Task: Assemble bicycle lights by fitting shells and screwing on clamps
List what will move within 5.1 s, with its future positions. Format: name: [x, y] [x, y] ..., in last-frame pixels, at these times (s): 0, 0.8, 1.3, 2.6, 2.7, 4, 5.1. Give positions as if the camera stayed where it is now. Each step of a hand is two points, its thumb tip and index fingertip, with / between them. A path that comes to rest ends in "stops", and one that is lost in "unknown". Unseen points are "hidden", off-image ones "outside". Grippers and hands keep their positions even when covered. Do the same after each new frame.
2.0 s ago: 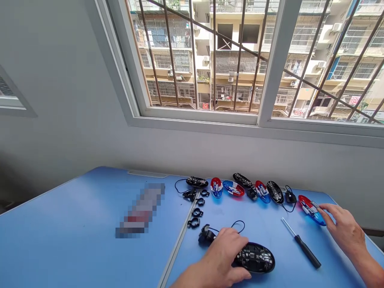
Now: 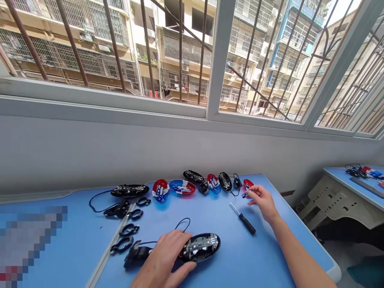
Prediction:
black oval light base with wired switch: [196, 248] [198, 250] [198, 253] [201, 253] [202, 253] [202, 253] [202, 256]
blue and silver battery: [247, 193] [222, 214] [215, 218] [210, 239] [212, 238] [215, 227] [204, 240]
left hand: [189, 259]/[195, 237] [190, 264]/[199, 244] [189, 266]/[201, 243] [189, 271]/[198, 249] [188, 272]/[198, 249] [187, 270]/[199, 245] [196, 273]/[203, 237]
right hand: [247, 190]/[250, 191] [224, 213]/[226, 212] [217, 214]/[214, 208] [217, 237]/[215, 236] [219, 234]/[217, 234] [222, 229]/[214, 228] [211, 244]/[200, 239]

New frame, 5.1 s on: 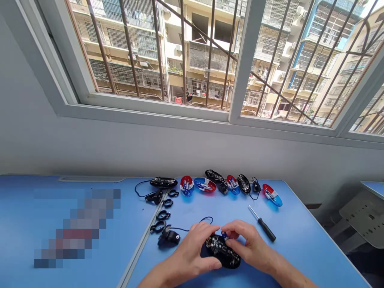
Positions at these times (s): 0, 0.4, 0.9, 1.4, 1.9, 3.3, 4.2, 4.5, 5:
black oval light base with wired switch: [222, 250] [222, 251] [222, 253] [222, 256] [222, 256] [220, 256] [220, 245] stops
blue and silver battery: [224, 235] [225, 236] [229, 236] [225, 243] [225, 249] hidden [224, 241] [223, 239] hidden
left hand: [217, 264]/[223, 233] [217, 261]/[221, 237] [220, 274]/[223, 238] [212, 274]/[224, 241] [215, 271]/[224, 243] [221, 274]/[222, 248] [216, 257]/[218, 235] [214, 256]/[221, 226] [213, 252]/[222, 236]
right hand: [230, 240]/[220, 234] [230, 241]/[220, 234] [230, 240]/[224, 228] [230, 247]/[221, 241] [230, 252]/[221, 244] [230, 264]/[218, 252] [228, 262]/[223, 231] [229, 258]/[222, 232] [230, 254]/[223, 235]

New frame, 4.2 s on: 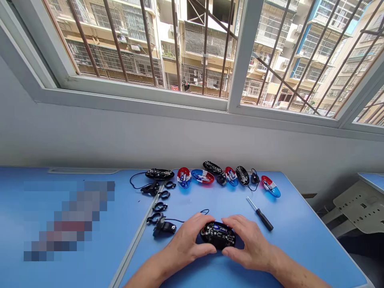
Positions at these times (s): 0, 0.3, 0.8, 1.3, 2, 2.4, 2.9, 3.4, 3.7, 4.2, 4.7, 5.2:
black oval light base with wired switch: [218, 235] [218, 232] [219, 234] [218, 234] [218, 234] [218, 232] [220, 227] [217, 231] [216, 230] [216, 228] [216, 229] [219, 232]
left hand: [213, 246]/[216, 225] [212, 245]/[219, 217] [210, 242]/[219, 227] [214, 239]/[219, 227] [215, 243]/[216, 231] [206, 243]/[218, 224] [209, 234]/[220, 217] [209, 237]/[219, 222] [208, 237]/[217, 221] [209, 236]/[218, 221] [208, 237]/[219, 222] [212, 250]/[222, 230]
right hand: [225, 251]/[221, 222] [227, 247]/[220, 223] [227, 244]/[220, 226] [227, 243]/[220, 227] [226, 246]/[221, 228] [228, 242]/[221, 226] [226, 237]/[219, 218] [222, 243]/[217, 221] [223, 243]/[217, 221] [269, 179]/[264, 176] [269, 181]/[267, 183] [270, 185]/[267, 187]

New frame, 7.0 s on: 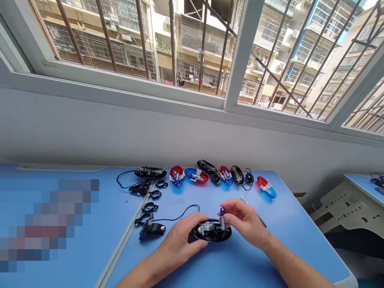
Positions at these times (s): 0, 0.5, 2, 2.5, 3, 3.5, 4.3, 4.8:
black oval light base with wired switch: [211, 230] [210, 232] [215, 224] [214, 224] [215, 224] stops
blue and silver battery: [223, 218] [216, 225] [227, 213] [225, 214] [219, 220] stops
left hand: [200, 243]/[211, 225] [200, 243]/[210, 231] [213, 257]/[220, 199] [209, 245]/[213, 201] [211, 241]/[214, 201] [212, 246]/[214, 201] stops
right hand: [224, 217]/[220, 210] [223, 226]/[220, 224] [224, 203]/[223, 203] [223, 205]/[224, 205] [220, 210]/[218, 211] [220, 209]/[218, 210] [223, 215]/[218, 216] [225, 215]/[217, 214]

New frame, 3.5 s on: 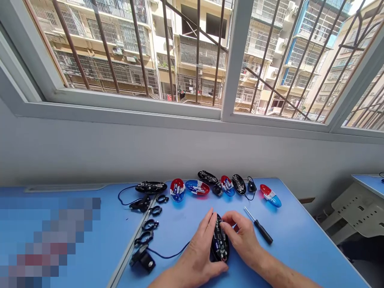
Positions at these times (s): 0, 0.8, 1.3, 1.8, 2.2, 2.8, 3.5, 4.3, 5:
black oval light base with wired switch: [220, 240] [219, 241] [219, 241] [219, 242] [218, 240] [218, 236] [218, 235] [218, 235] [223, 233]
left hand: [217, 264]/[216, 213] [216, 265]/[218, 214] [215, 265]/[218, 215] [215, 266]/[218, 216] [215, 260]/[216, 213] [215, 254]/[214, 213] [215, 253]/[215, 212] [222, 253]/[216, 212] [207, 247]/[213, 215]
right hand: [223, 222]/[221, 224] [226, 229]/[220, 231] [228, 229]/[219, 228] [229, 234]/[216, 224] [228, 235]/[216, 221] [219, 251]/[218, 227] [219, 250]/[217, 228] [225, 246]/[217, 232] [231, 242]/[224, 222]

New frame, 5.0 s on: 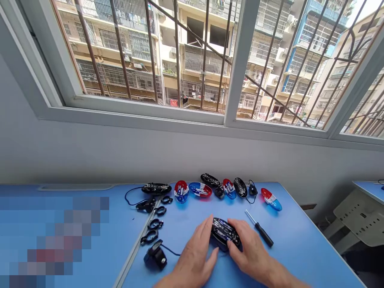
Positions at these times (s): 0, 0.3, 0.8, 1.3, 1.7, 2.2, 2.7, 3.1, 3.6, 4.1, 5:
black oval light base with wired switch: [225, 234] [224, 233] [222, 236] [220, 236] [219, 234] [216, 240] [215, 239] stops
left hand: [210, 248]/[216, 217] [207, 244]/[214, 219] [209, 246]/[217, 219] [209, 248]/[219, 225] [209, 246]/[213, 221] [202, 260]/[211, 225] [207, 253]/[213, 235] [207, 248]/[213, 229] [207, 246]/[212, 229] [209, 249]/[214, 230] [206, 243]/[211, 226]
right hand: [233, 243]/[227, 224] [231, 245]/[228, 220] [231, 246]/[223, 221] [229, 250]/[223, 221] [228, 244]/[224, 221] [221, 255]/[219, 231] [222, 257]/[221, 229] [224, 252]/[221, 231] [235, 230]/[229, 217] [275, 194]/[277, 190] [269, 202]/[269, 190]

